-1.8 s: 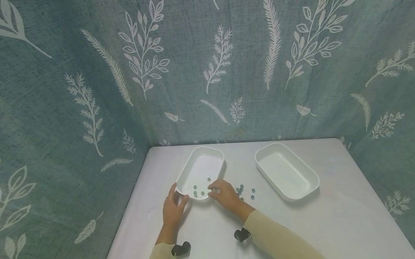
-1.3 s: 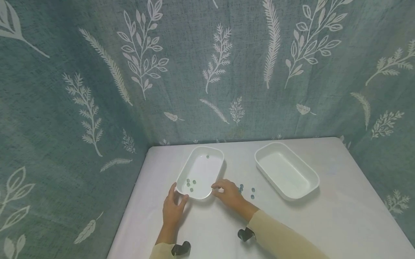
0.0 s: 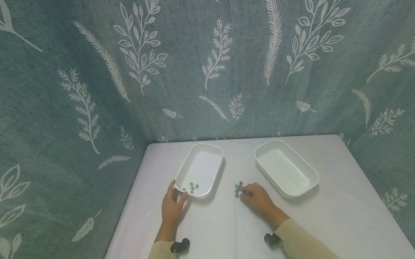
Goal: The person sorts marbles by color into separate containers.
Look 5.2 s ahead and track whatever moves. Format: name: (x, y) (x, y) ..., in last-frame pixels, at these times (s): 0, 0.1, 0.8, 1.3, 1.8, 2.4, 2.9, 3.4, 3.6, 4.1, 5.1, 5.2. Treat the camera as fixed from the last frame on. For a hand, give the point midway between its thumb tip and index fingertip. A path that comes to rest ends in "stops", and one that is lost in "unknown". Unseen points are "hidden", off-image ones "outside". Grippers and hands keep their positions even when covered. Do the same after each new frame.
green marble: (241, 195) (241, 195) (241, 197) (240, 195) (237, 190) (225, 187) (219, 184) (215, 179) (212, 179) (210, 180) (209, 157) (209, 157)
right hand: (235, 192) (234, 193) (233, 196) (233, 194) (229, 189) (218, 185) (212, 184) (208, 180) (206, 179) (205, 180) (213, 179) (217, 177)

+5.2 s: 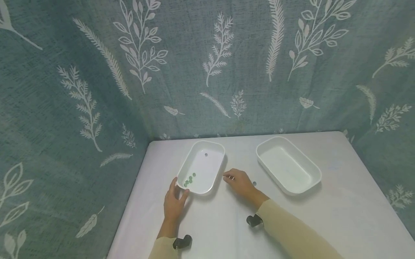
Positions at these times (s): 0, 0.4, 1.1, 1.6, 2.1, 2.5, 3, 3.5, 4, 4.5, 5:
green marble: (238, 184) (238, 184) (238, 183) (238, 182) (237, 181) (238, 179) (238, 176) (235, 174) (229, 177) (221, 181) (217, 180)
right hand: (218, 175) (232, 169) (231, 182) (232, 181) (231, 180) (232, 177) (232, 175) (228, 173) (223, 176) (214, 180) (209, 180)

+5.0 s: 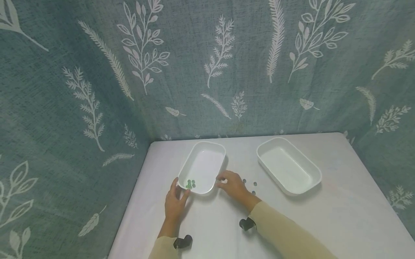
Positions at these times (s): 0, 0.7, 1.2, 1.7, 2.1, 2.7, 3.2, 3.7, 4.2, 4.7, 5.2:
left hand: (179, 183) (179, 183) (179, 183) (178, 183) (178, 183) (178, 183) (170, 181) (191, 182) (229, 197) (232, 194) (236, 191)
right hand: (210, 180) (208, 175) (208, 175) (209, 175) (209, 176) (217, 177) (254, 171) (290, 173) (309, 179) stops

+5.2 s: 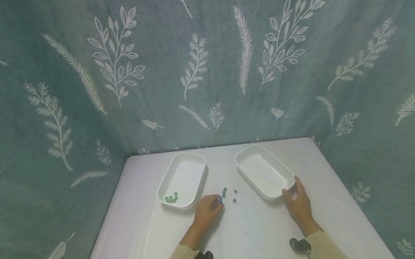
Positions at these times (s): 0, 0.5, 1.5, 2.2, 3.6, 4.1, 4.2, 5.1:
blue marble: (220, 202) (222, 202) (225, 198) (236, 188) (250, 176) (253, 176) (253, 176) (264, 182)
left hand: (217, 200) (218, 200) (220, 197) (231, 187) (243, 176) (245, 176) (245, 176) (238, 182)

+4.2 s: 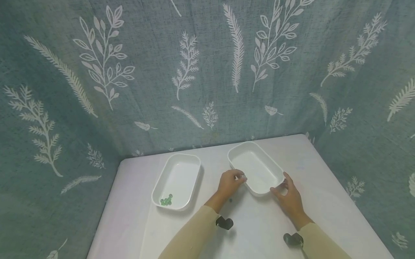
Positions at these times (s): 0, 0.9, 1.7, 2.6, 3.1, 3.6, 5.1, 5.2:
blue marble: (244, 177) (253, 186) stops
blue marble: hidden hidden hidden (218, 198) (218, 199) (221, 195) (244, 187) (246, 187)
left hand: (240, 175) (233, 182) (219, 192) (214, 197) (214, 198) (218, 193) (241, 186) (243, 186)

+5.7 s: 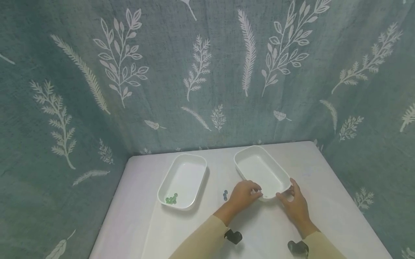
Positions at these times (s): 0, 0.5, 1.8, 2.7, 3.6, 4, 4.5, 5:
blue marble: (225, 199) (225, 199) hidden (224, 199) (228, 196) (237, 193) (246, 188) (253, 187)
left hand: (256, 190) (257, 193) (229, 197) (220, 198) (224, 195) (232, 192) (241, 188) (248, 187)

